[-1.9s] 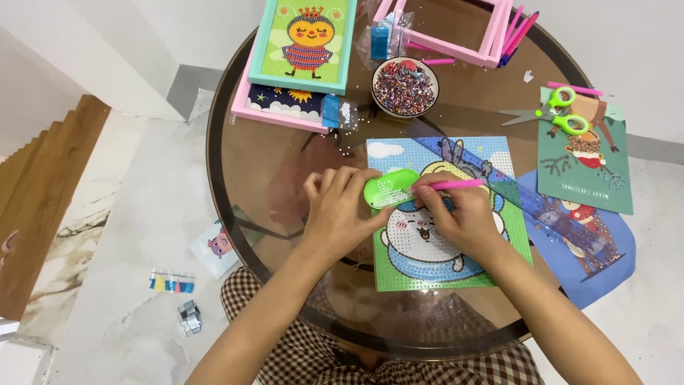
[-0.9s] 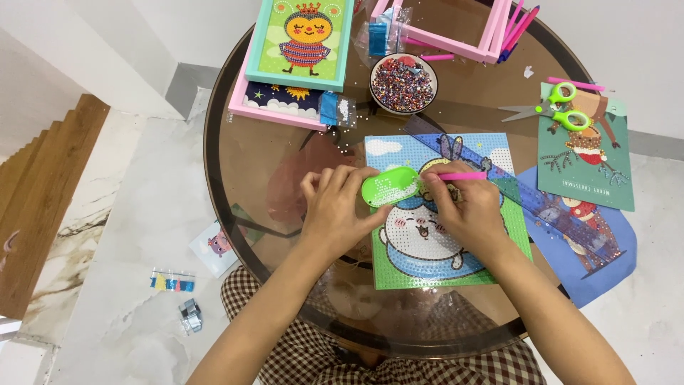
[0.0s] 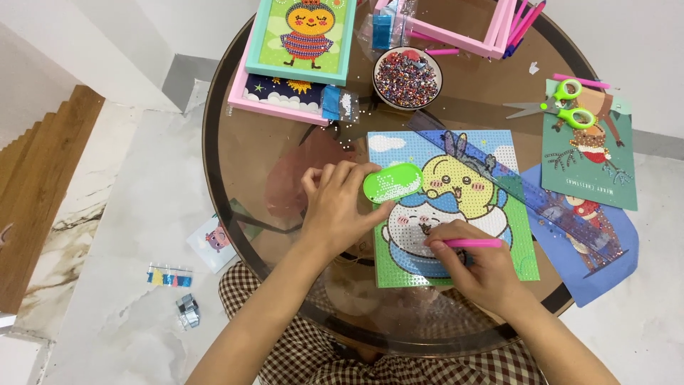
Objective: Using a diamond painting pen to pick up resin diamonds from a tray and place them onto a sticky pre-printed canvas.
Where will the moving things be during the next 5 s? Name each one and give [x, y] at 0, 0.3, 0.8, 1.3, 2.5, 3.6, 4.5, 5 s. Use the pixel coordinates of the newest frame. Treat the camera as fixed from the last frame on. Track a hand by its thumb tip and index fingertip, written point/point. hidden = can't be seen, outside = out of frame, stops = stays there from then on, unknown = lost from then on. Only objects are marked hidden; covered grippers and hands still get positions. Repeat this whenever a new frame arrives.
pink diamond painting pen: [464, 244] [460, 244] [459, 245] [542, 232] [552, 235] [457, 160] [456, 183] [461, 175]
translucent blue ruler: [516, 189] [516, 189] [516, 189] [516, 189] [500, 249] [534, 186] stops
left hand: [391, 203]/[375, 168] [391, 203]/[375, 169] [392, 202]/[376, 169] [390, 203]/[374, 167] [406, 246]/[390, 156] [389, 204]/[377, 165] stops
right hand: [435, 243]/[428, 244] [433, 242]/[426, 245] [432, 242]/[426, 246] [487, 225]/[477, 226] [528, 250]/[538, 217] [425, 169]/[420, 161] [425, 185]/[422, 181] [432, 176]/[430, 174]

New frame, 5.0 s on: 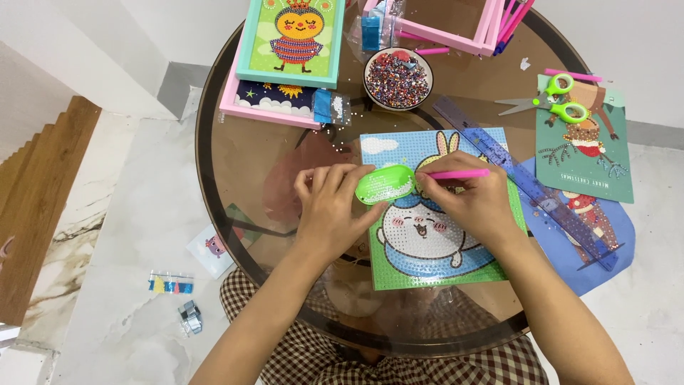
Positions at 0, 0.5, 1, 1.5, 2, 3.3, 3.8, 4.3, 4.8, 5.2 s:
pink diamond painting pen: [452, 174] [449, 177] [449, 179] [447, 183] [446, 183] [453, 182] [451, 183] [455, 184] [475, 230] [460, 250]
right hand: [424, 176]/[422, 174] [422, 176]/[421, 173] [421, 177]/[419, 173] [419, 179]/[416, 173] [416, 179]/[415, 172] [424, 183]/[421, 176] [421, 183]/[420, 177] [422, 185]/[421, 177] [435, 231]/[428, 226] [426, 252]/[420, 247]

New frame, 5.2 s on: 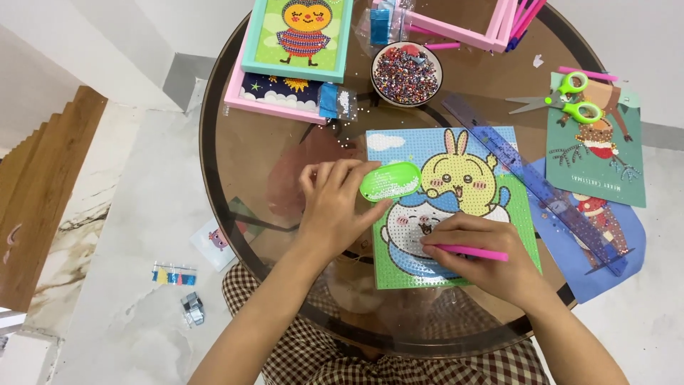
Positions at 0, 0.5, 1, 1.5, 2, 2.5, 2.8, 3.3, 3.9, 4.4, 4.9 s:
pink diamond painting pen: [466, 250] [464, 251] [461, 251] [593, 217] [591, 227] [562, 266] [610, 237] [572, 227] [447, 184] [439, 189] [458, 176]
green oval diamond tray: [390, 182] [390, 181] [390, 181] [387, 179] [381, 181] [381, 181] [381, 181] [387, 185] [394, 197] stops
translucent blue ruler: [534, 184] [534, 184] [534, 184] [530, 182] [531, 183] [501, 248] [519, 197] [514, 190] stops
left hand: [388, 200]/[376, 164] [388, 202]/[376, 165] [388, 201]/[377, 164] [386, 199]/[370, 161] [383, 196]/[358, 148] [396, 216]/[364, 143] [374, 194]/[352, 142] [385, 204]/[371, 166] [391, 216]/[382, 180] stops
right hand: [432, 251]/[425, 246] [431, 251]/[424, 245] [427, 249]/[420, 244] [560, 194]/[561, 183] [554, 219]/[578, 210] [515, 253]/[542, 251] [553, 212]/[584, 217] [536, 190]/[526, 173] [411, 189]/[409, 186] [406, 189]/[403, 187] [415, 185]/[414, 180]

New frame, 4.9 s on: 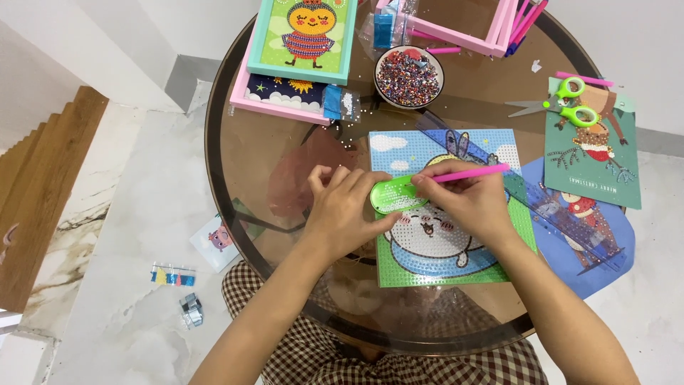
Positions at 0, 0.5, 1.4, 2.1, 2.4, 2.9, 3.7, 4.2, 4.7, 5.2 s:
pink diamond painting pen: [462, 174] [462, 173] [485, 185] [456, 188] [455, 188] [466, 180] [470, 180] [483, 198] [460, 222] [458, 224]
right hand: [418, 183]/[418, 178] [418, 183]/[420, 178] [438, 195]/[437, 189] [417, 186]/[416, 184] [414, 186]/[413, 184] [430, 179]/[430, 179] [433, 181]/[433, 179] [440, 211]/[436, 210] [428, 237]/[421, 236] [426, 238]/[418, 234]

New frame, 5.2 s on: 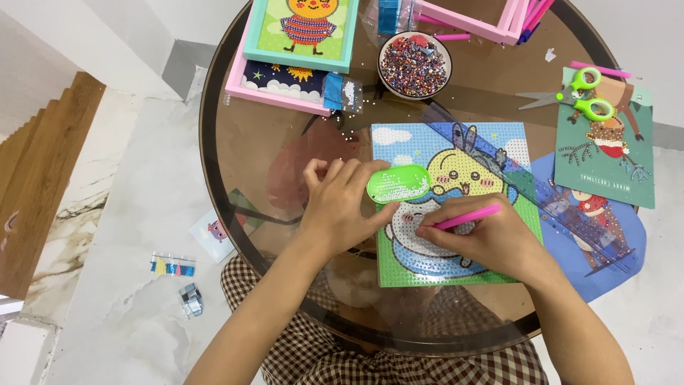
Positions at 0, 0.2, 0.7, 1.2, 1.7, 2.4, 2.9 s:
pink diamond painting pen: [462, 219] [461, 219] [475, 207] [598, 235] [609, 271] [578, 203] [502, 202]
translucent blue ruler: [529, 185] [529, 185] [529, 185] [522, 192] [510, 241] [503, 174] [497, 188]
left hand: [393, 202]/[383, 163] [394, 203]/[382, 164] [393, 201]/[383, 163] [392, 200]/[372, 151] [391, 195]/[365, 135] [392, 206]/[374, 150] [393, 209]/[383, 167]
right hand: [429, 233]/[421, 229] [426, 232]/[421, 230] [436, 222]/[430, 219] [561, 216]/[589, 208] [578, 249]/[592, 237] [559, 194]/[572, 173] [487, 191]/[450, 174]

